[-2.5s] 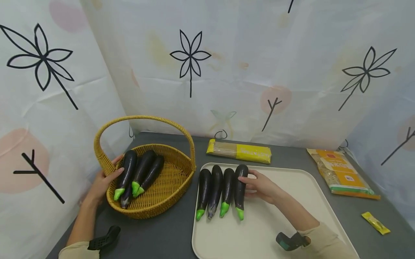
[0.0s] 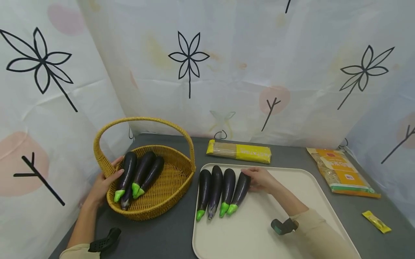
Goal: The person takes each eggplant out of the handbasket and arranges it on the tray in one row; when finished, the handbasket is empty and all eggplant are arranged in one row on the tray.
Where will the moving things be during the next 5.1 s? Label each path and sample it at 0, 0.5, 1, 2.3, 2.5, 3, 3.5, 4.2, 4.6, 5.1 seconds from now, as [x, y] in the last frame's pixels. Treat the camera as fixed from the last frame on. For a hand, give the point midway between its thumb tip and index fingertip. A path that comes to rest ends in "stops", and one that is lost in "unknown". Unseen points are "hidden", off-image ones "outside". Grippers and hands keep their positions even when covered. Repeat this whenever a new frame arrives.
dark purple eggplant with green stem: [143, 172] [143, 172] [143, 172] [143, 172] [143, 172] [143, 172] [143, 172] [143, 172] [143, 172] [153, 170]
right hand: [242, 173] [242, 170] [250, 162] [183, 165] [172, 166] [162, 162] [161, 164] [154, 167] [150, 168] [158, 162]

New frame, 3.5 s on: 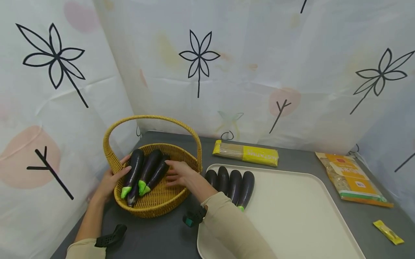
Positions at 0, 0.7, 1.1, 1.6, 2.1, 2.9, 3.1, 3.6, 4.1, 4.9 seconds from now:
dark purple eggplant with green stem: [149, 169] [149, 169] [149, 169] [160, 168] [161, 167] [200, 192] [212, 195] [245, 193] [260, 191] [259, 193]
right hand: [167, 162] [160, 165] [157, 166] [164, 160] [163, 157] [202, 179] [214, 183] [246, 182] [261, 182] [262, 186]

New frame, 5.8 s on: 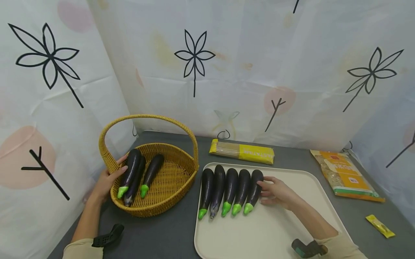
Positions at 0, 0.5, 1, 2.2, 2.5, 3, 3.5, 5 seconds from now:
dark purple eggplant with green stem: [153, 173] [153, 173] [153, 173] [153, 173] [153, 173] [153, 173] [151, 173] [156, 165]
right hand: [261, 182] [268, 173] [245, 173] [173, 170] [164, 167] [155, 169] [151, 171] [159, 160]

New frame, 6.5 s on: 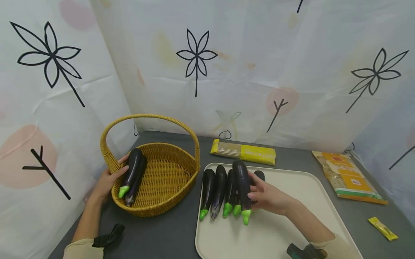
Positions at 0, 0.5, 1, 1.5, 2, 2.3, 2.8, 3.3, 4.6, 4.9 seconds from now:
dark purple eggplant with green stem: [243, 189] [272, 187] [272, 189] [272, 191] stops
right hand: [245, 183] [276, 184] [275, 183] [272, 186] [272, 187] [273, 185] [276, 182] [283, 174] [197, 180] [176, 176]

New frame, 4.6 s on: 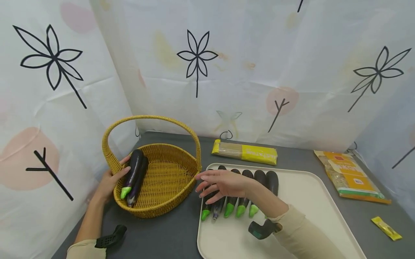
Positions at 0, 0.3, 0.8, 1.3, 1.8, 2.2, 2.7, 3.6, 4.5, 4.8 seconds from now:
dark purple eggplant with green stem: [133, 172] [133, 172] [133, 172] [133, 172] [132, 170] [132, 170] [136, 168] [163, 164] [194, 186] [212, 193]
right hand: [198, 180] [177, 177] [153, 170] [137, 172] [131, 172] [129, 172] [134, 171] [164, 168] [199, 188] [217, 197]

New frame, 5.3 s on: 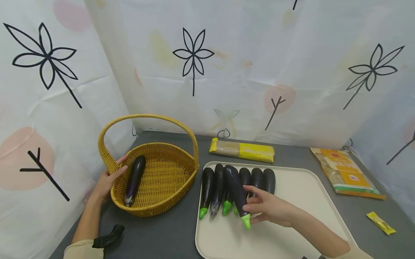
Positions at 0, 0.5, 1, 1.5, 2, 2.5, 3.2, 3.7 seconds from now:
dark purple eggplant with green stem: [237, 194] [266, 187] [283, 188] [282, 190] [280, 187] stops
right hand: [243, 198] [272, 191] [288, 194] [287, 195] [290, 192] [279, 180] [221, 178] [186, 178]

